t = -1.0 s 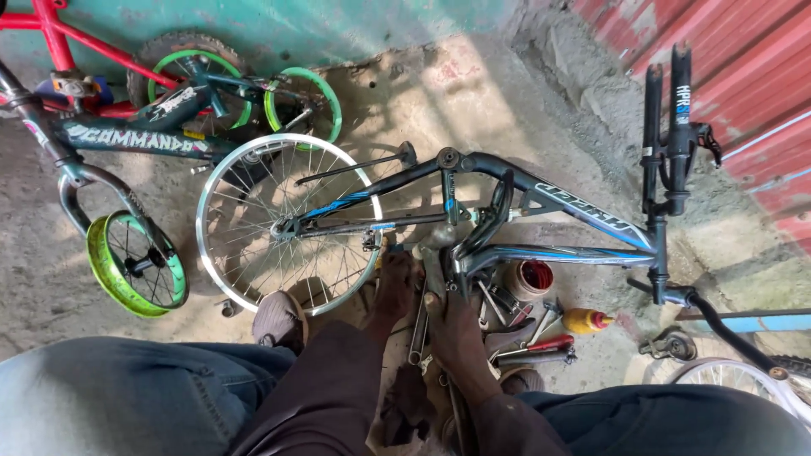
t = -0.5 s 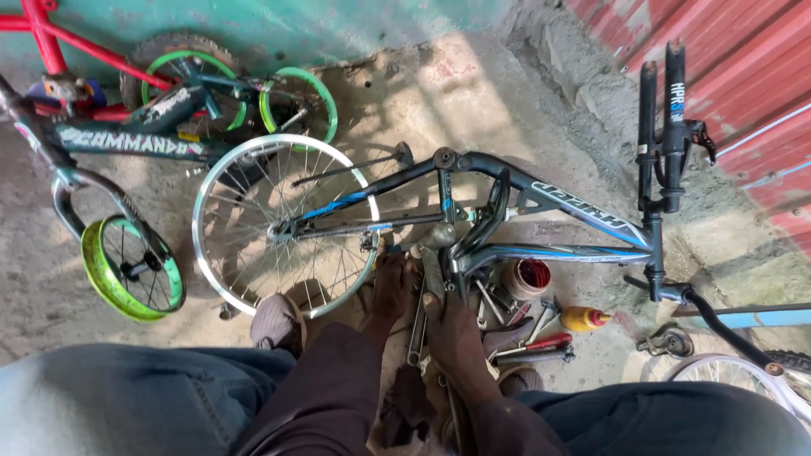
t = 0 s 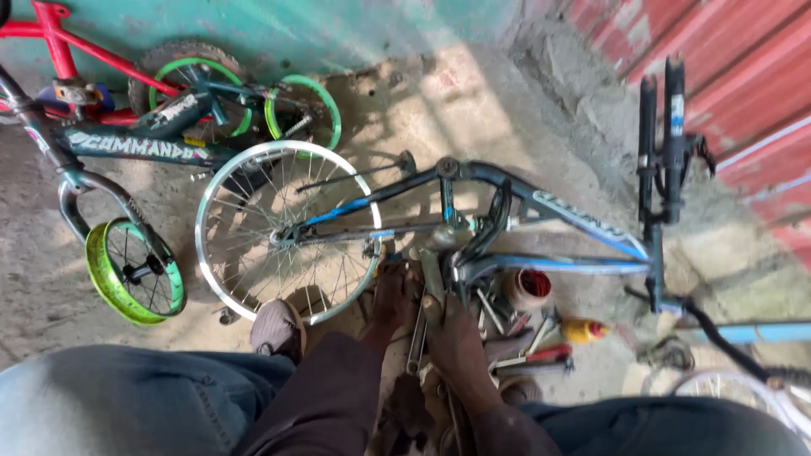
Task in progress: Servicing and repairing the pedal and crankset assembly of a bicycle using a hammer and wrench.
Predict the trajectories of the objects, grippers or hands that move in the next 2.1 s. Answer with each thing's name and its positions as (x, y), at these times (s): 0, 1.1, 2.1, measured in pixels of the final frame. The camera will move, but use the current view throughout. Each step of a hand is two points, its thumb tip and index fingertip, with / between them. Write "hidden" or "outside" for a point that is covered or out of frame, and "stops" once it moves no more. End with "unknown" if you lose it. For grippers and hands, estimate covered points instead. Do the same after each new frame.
metal hammer: (433, 275) (443, 275) (491, 267)
left hand: (412, 278)/(418, 277) (410, 275)/(412, 280) (402, 215)/(434, 233)
right hand: (433, 305)/(438, 309) (440, 300)/(445, 298) (476, 287)/(477, 300)

